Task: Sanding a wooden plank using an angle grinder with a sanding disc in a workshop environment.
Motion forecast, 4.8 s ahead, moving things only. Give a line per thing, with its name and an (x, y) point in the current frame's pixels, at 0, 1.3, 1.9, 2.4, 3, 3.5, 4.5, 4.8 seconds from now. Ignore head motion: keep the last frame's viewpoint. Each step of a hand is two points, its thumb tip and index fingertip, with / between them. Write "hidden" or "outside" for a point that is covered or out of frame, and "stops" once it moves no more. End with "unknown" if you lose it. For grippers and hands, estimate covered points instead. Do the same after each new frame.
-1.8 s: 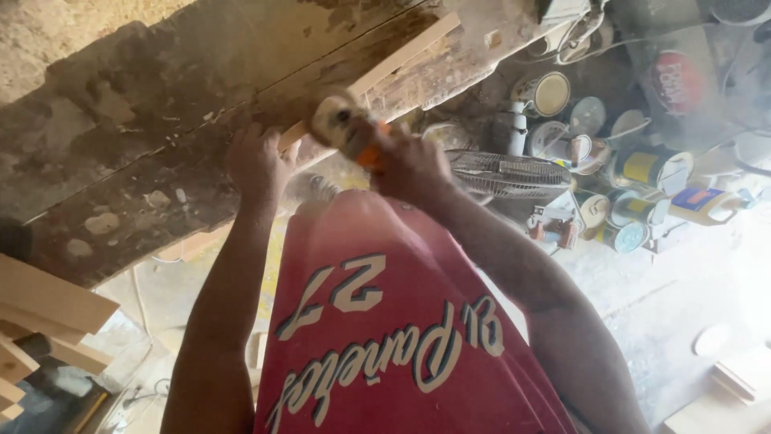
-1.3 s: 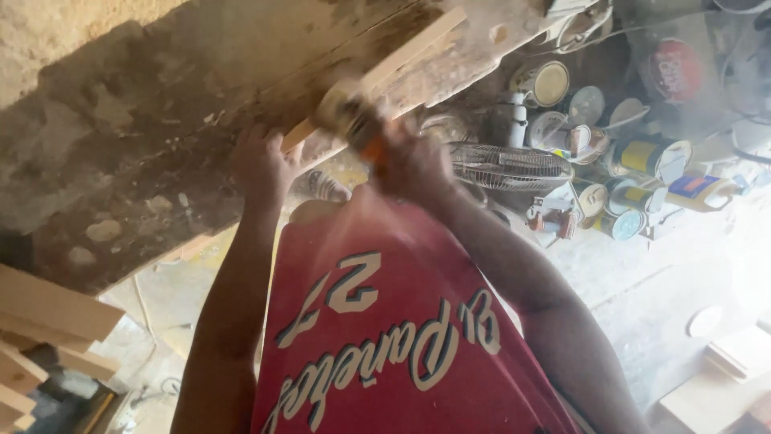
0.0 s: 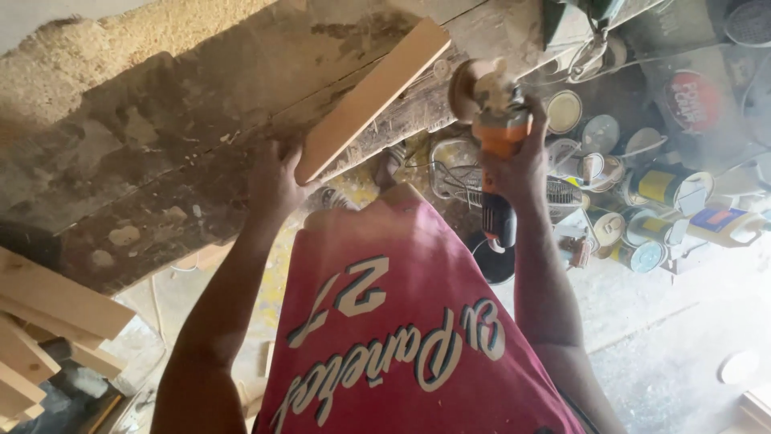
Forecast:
orange angle grinder: (499, 135) (445, 87) (258, 249) (264, 260) (372, 156) (463, 104) (472, 130) (354, 159)
light wooden plank: (371, 100) (351, 104) (156, 346) (262, 234) (386, 105) (371, 119) (367, 107) (361, 96)
left hand: (316, 182)/(299, 140) (301, 153)/(287, 148) (128, 345)/(145, 324) unknown
right hand: (479, 152)/(528, 93) (458, 109)/(460, 78) (281, 270)/(232, 212) (287, 281)/(251, 220) (373, 188)/(374, 136) (458, 128)/(472, 78) (459, 153)/(497, 87) (365, 189)/(354, 129)

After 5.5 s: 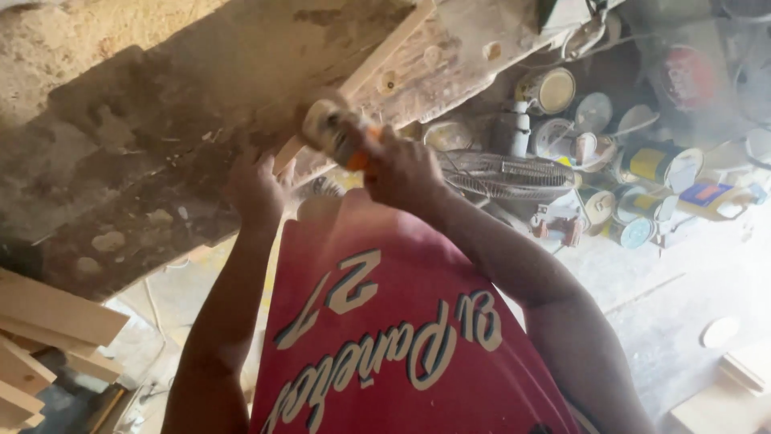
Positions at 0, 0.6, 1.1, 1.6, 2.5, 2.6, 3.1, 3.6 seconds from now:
orange angle grinder: (358, 146) (494, 68) (440, 106) (504, 171) outside outside outside outside
light wooden plank: (357, 80) (351, 90) (344, 93) (253, 143) (253, 143) (253, 143) (236, 81) (262, 166)
left hand: (291, 166)/(277, 163) (294, 162)/(272, 178) (289, 168)/(269, 178) (430, 235)/(459, 231) (622, 156)/(625, 113) (591, 130)/(618, 69) (249, 102)/(203, 66) (207, 194)/(197, 216)
right hand: (375, 163)/(366, 125) (485, 85)/(507, 7) (433, 118)/(435, 98) (487, 128)/(572, 72) (659, 56)/(687, 38) (700, 27)/(717, 6) outside outside

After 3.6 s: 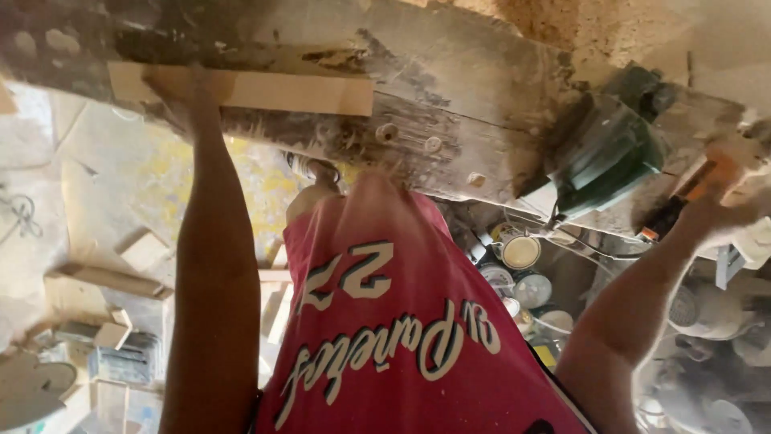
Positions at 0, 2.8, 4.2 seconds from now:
orange angle grinder: (707, 181) (458, 113) (458, 113)
light wooden plank: (241, 90) (23, 96) hidden
green electric planer: (606, 147) (213, 65) (133, 70)
left hand: (169, 66)/(149, 75) (279, 185)/(287, 180) unknown
right hand: (727, 177)/(755, 189) (168, 59)/(216, 78) (35, 26)/(86, 40)

